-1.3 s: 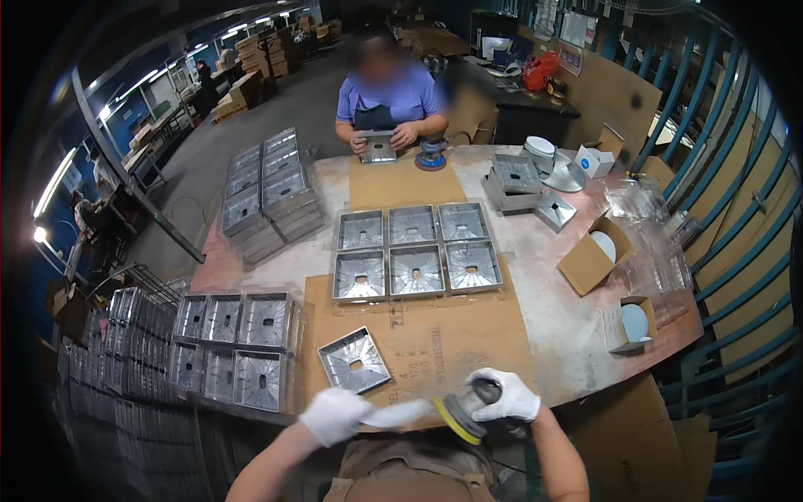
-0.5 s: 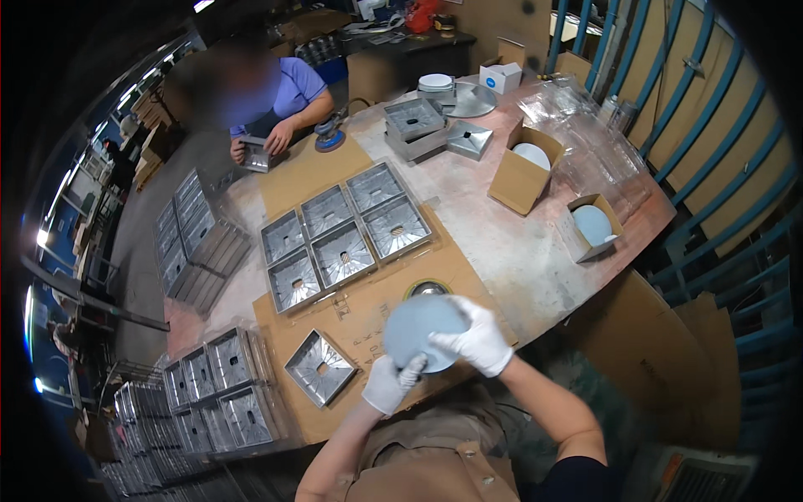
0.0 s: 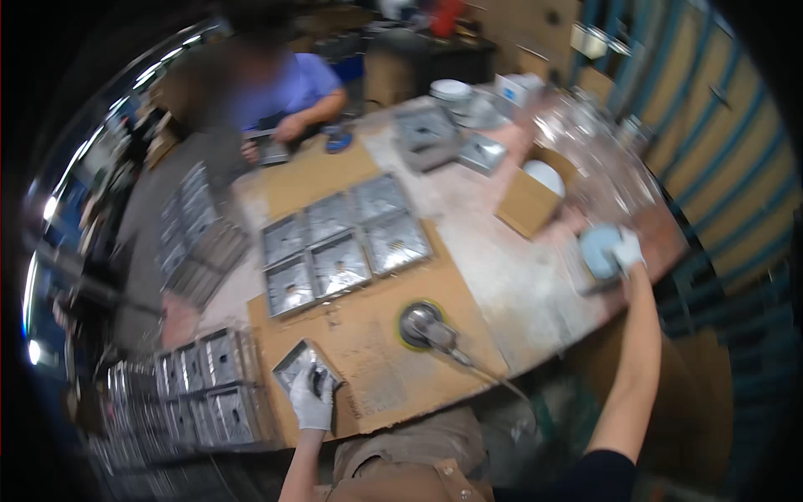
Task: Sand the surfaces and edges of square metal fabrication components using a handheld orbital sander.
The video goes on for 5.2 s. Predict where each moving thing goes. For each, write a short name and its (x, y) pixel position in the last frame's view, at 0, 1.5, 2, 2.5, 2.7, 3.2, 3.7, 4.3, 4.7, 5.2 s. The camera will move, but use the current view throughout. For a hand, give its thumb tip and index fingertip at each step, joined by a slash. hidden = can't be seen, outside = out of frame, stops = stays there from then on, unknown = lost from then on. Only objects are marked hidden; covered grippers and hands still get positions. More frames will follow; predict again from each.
right hand: (606, 250)/(614, 225) (536, 178)/(549, 184) (537, 173)/(552, 180) (534, 169)/(547, 177) (539, 168)/(553, 179) (537, 171)/(554, 180) (544, 174)/(560, 184) (544, 172)/(559, 183) (548, 172)/(558, 181) (553, 178)/(563, 186)

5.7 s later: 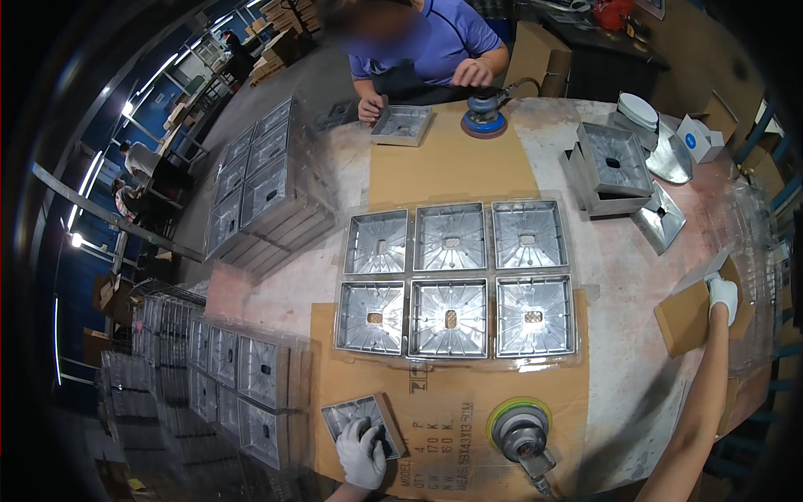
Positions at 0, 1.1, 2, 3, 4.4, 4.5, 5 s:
fresh light blue sanding disc: hidden hidden hidden (708, 283) (560, 388) (499, 434) (423, 463)
left hand: (380, 443)/(375, 428) (381, 442)/(377, 425) (385, 440)/(382, 422) (377, 432)/(377, 421) (392, 450)/(372, 420) (404, 473)/(402, 416) (405, 461)/(417, 445)
right hand: (716, 277)/(718, 286) (716, 276)/(714, 283) (716, 271)/(717, 278) (735, 262)/(735, 261) (573, 421)/(601, 375) (514, 464)/(549, 410) (513, 440)/(535, 405)

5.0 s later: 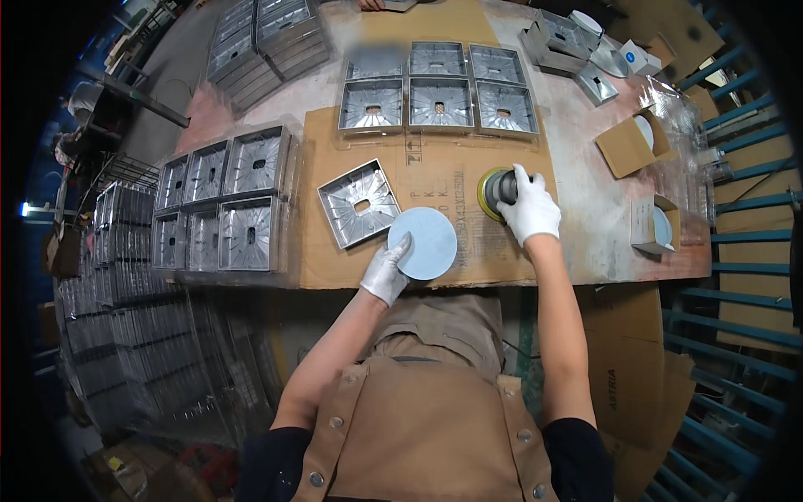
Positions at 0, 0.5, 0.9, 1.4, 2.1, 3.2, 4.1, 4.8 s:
orbital sander with yellow pad: (503, 192) (526, 211) (537, 235) (526, 246) (474, 252) hidden (475, 258) (483, 258)
fresh light blue sanding disc: (422, 243) (413, 252) (422, 253) (447, 246) (439, 250) hidden (439, 257) (441, 254)
left hand: (408, 233)/(412, 230) (397, 241)/(403, 240) (407, 238)/(414, 238) (406, 217)/(437, 216) (421, 229)/(451, 225) unknown
right hand: (504, 206)/(519, 171) (520, 215)/(546, 195) (549, 227)/(545, 222) (540, 244)/(535, 231) (470, 266)/(503, 228) unknown

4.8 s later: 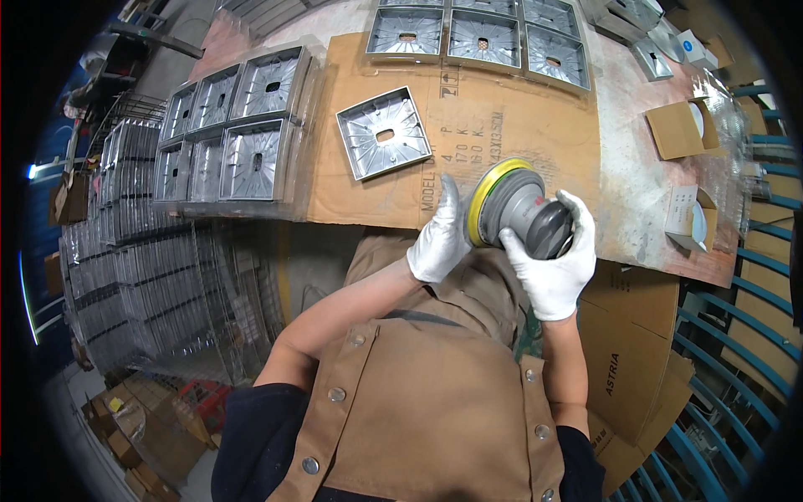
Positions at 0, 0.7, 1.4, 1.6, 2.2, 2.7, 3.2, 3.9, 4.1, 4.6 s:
orbital sander with yellow pad: (519, 211) (504, 202) (513, 193) (519, 191) (537, 205) (655, 209) (646, 221) (561, 182) (573, 184) (573, 184)
square metal component: (384, 133) (384, 133) (384, 133) (384, 133) (384, 133) (384, 133) (385, 132) (414, 148) (459, 177) (472, 192)
left hand: (442, 169)/(503, 177) (465, 155)/(502, 169) (450, 148)/(500, 151) (446, 151)/(501, 153) (481, 164)/(508, 175) (491, 180)/(499, 185) (403, 180)/(395, 155) (388, 146)/(383, 149) (431, 156)/(429, 167) (411, 132)/(449, 149)
right hand: (509, 230)/(561, 194) (499, 196)/(530, 163) (487, 227)/(525, 190) (484, 240)/(520, 203) (505, 226)/(546, 193) (645, 205)/(671, 205) (644, 216)/(669, 213) (546, 186)/(583, 152) (486, 201)/(521, 140) (486, 210)/(497, 170)

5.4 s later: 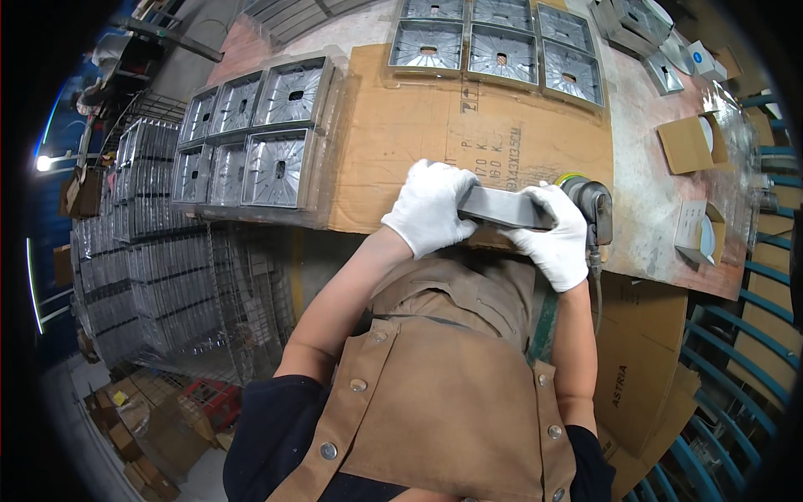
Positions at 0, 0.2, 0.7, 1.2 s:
square metal component: (499, 207) (496, 202) (478, 203) (488, 205)
left hand: (474, 220)/(473, 193) (459, 214)/(458, 189) (458, 214)/(452, 171) (452, 216)/(449, 189)

